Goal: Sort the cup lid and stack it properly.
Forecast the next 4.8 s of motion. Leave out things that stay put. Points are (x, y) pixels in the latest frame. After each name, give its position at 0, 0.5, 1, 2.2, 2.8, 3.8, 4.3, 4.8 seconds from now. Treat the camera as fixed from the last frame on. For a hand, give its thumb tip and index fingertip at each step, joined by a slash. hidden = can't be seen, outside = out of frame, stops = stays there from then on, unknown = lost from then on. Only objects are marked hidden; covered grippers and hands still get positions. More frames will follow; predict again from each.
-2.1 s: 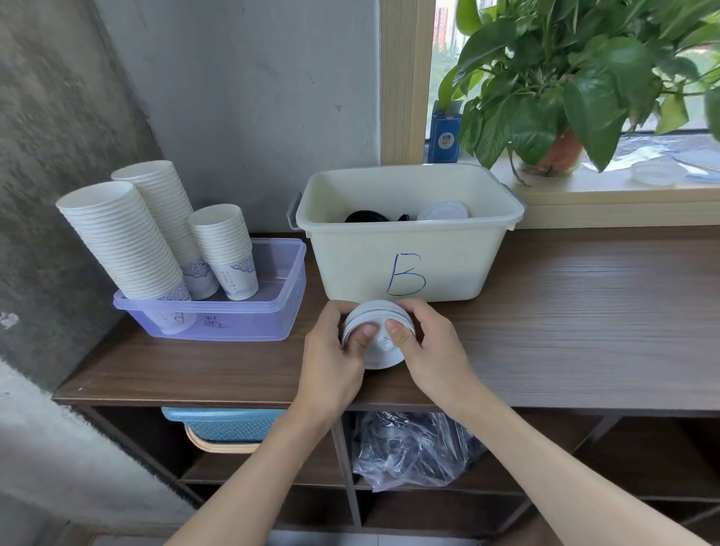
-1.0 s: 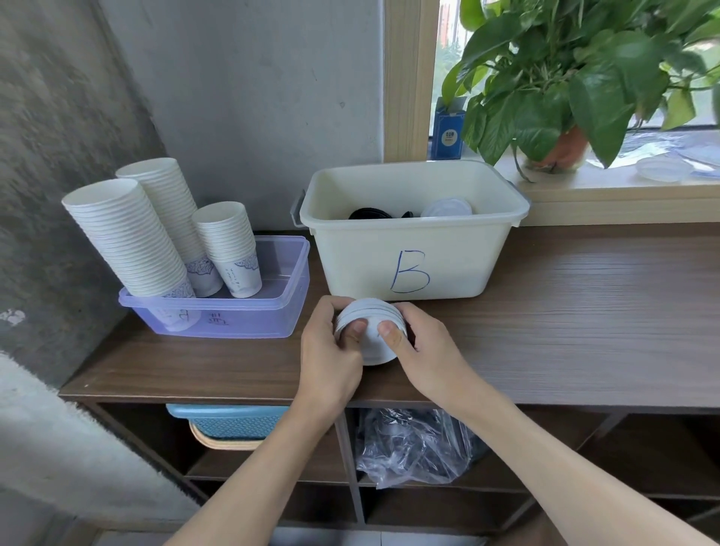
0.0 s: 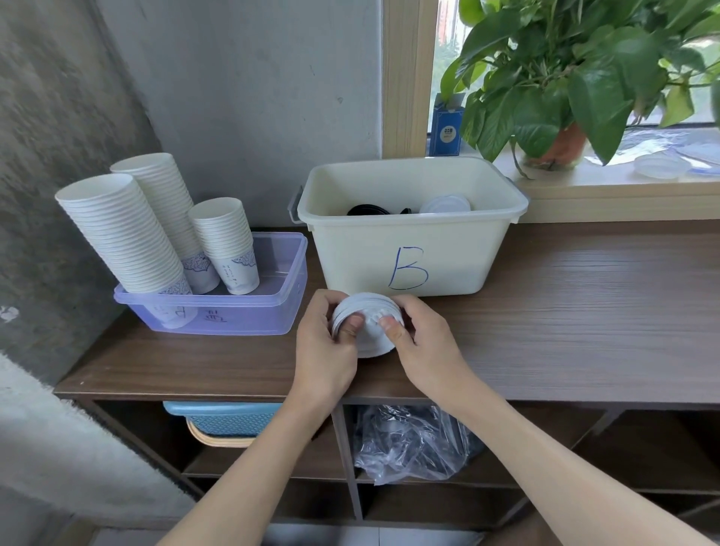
stack of white cup lids: (367, 324) (368, 324) (384, 322) (373, 331) (372, 324) (374, 326) (377, 329) (348, 230)
left hand: (353, 316)/(356, 307) (354, 313)/(364, 305) (374, 310)/(377, 297) (365, 324)/(374, 313) (355, 323)/(366, 310) (371, 314)/(372, 300) (375, 316)/(375, 309) (354, 209)/(343, 200)
right hand: (380, 313)/(378, 308) (378, 312)/(380, 311) (394, 311)/(392, 305) (381, 324)/(385, 319) (386, 318)/(383, 307) (384, 315)/(385, 309) (388, 317)/(388, 315) (406, 209)/(391, 202)

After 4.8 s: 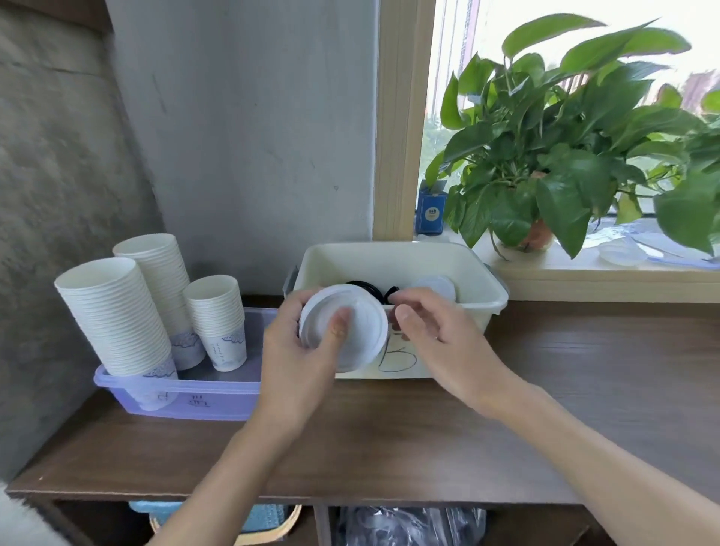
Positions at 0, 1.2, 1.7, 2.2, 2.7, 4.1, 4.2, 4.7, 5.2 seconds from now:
stack of white cup lids: (343, 328) (352, 267) (350, 366) (344, 412) (364, 406) (353, 399) (357, 399) (353, 406) (342, 396)
white cup lid: (433, 286) (413, 268) (411, 287) (383, 405) (365, 407) (353, 405) (357, 405) (352, 416) (343, 404)
left hand: (349, 308)/(340, 298) (349, 245)/(338, 247) (351, 337)/(350, 328) (347, 391)/(356, 370) (364, 398)/(352, 364) (349, 395)/(334, 373) (357, 394)/(337, 363) (342, 396)/(344, 372) (335, 388)/(330, 374)
right hand: (398, 307)/(384, 300) (425, 249)/(416, 245) (426, 259)/(424, 254) (392, 380)/(389, 379) (370, 384)/(371, 367) (366, 394)/(368, 367) (370, 393)/(373, 364) (360, 397)/(359, 373) (356, 398)/(356, 371)

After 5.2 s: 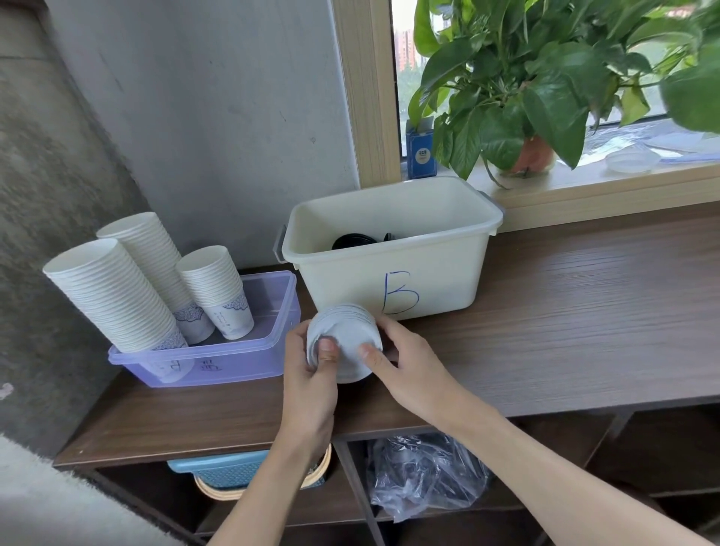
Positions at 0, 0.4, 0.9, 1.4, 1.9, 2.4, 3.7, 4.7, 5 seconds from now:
stack of white cup lids: (344, 341) (358, 346) (363, 350) (358, 350) (362, 354) (357, 351) (363, 357) (337, 251) (312, 243)
white cup lid: (345, 348) (359, 353) (364, 361) (359, 360) (363, 366) (358, 360) (364, 367) (341, 253) (312, 242)
left hand: (335, 333)/(330, 323) (359, 338)/(345, 316) (355, 350)/(344, 327) (360, 336)/(351, 320) (352, 349)/(349, 328) (358, 332)/(349, 319) (356, 346)/(349, 327) (334, 239)/(329, 219) (303, 227)/(306, 223)
right hand: (358, 341)/(356, 317) (367, 336)/(368, 311) (368, 340)/(363, 319) (362, 335)/(363, 310) (364, 342)/(360, 325) (361, 338)/(360, 312) (368, 343)/(360, 319) (389, 191)/(369, 201) (389, 189)/(383, 191)

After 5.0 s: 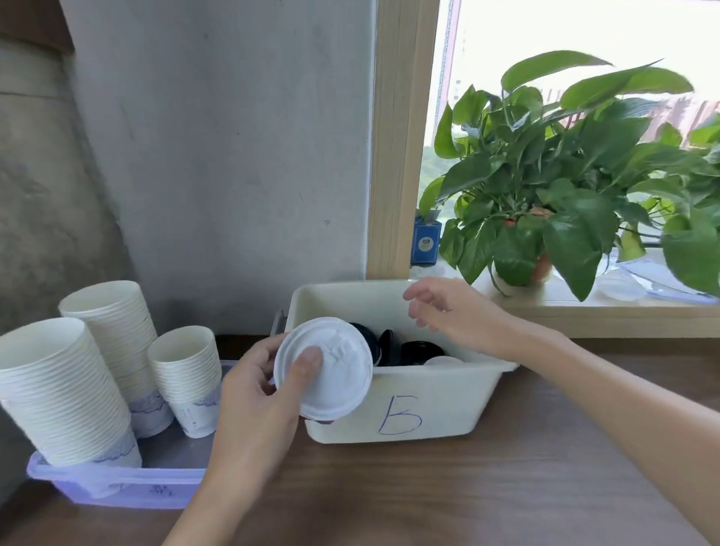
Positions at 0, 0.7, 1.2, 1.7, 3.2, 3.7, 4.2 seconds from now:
stack of white cup lids: (324, 369) (313, 361) (326, 371) (336, 449) (349, 509) (350, 508) (343, 496)
white cup lid: (325, 368) (314, 359) (326, 370) (336, 447) hidden hidden hidden
white cup lid: (444, 361) (444, 359) (434, 338) (403, 349) (349, 524) (349, 525) (343, 504)
left hand: (319, 356)/(318, 339) (306, 346)/(307, 339) (315, 352)/(313, 343) (328, 428)/(342, 405) (339, 503)/(334, 458) (345, 502)/(336, 478) (337, 489)/(321, 438)
right hand: (408, 304)/(400, 303) (427, 348)/(418, 349) (431, 307)/(423, 309) (421, 313)/(414, 308) (351, 496)/(360, 449) (350, 494)/(356, 456) (350, 490)/(356, 446)

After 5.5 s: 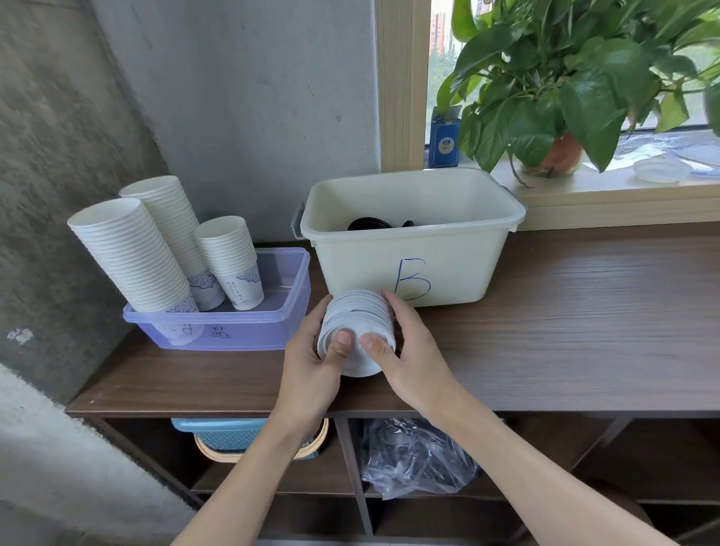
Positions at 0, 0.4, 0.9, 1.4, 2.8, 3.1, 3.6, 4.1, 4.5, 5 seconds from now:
left hand: (360, 322)/(346, 295) (349, 336)/(341, 308) (354, 326)/(329, 293) (349, 327)/(338, 305) (346, 325)/(341, 309) (360, 324)/(349, 309) (347, 315)/(348, 304) (348, 328)/(350, 307) (339, 315)/(340, 306) (344, 316)/(353, 309)
right hand: (356, 332)/(372, 289) (365, 339)/(369, 304) (357, 335)/(366, 298) (360, 332)/(362, 302) (362, 334)/(366, 299) (364, 333)/(369, 299) (359, 330)/(361, 298) (364, 333)/(368, 300) (355, 331)/(364, 292) (360, 332)/(368, 302)

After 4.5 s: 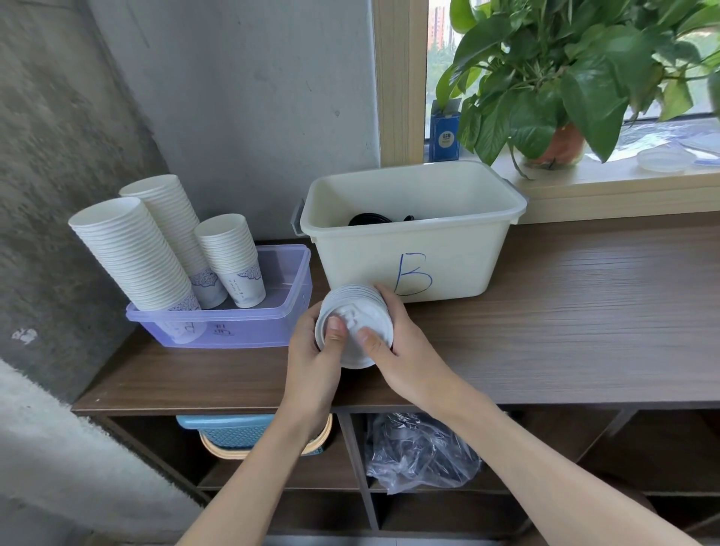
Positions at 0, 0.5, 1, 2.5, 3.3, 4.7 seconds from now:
stack of white cup lids: (354, 325) (359, 330) (361, 327) (295, 171) (297, 172) (365, 344)
white cup lid: (354, 332) (359, 335) (361, 334) (295, 171) (297, 171) hidden
white cup lid: hidden hidden hidden (351, 236) (356, 250) (371, 293)
left hand: (340, 311)/(342, 302) (345, 311)/(354, 304) (354, 312)/(355, 298) (298, 156)/(304, 161) (298, 156)/(306, 163) (347, 290)/(372, 292)
right hand: (357, 327)/(365, 287) (361, 328)/(369, 297) (364, 327)/(373, 296) (370, 195)/(366, 198) (349, 244)/(342, 244) (396, 266)/(388, 266)

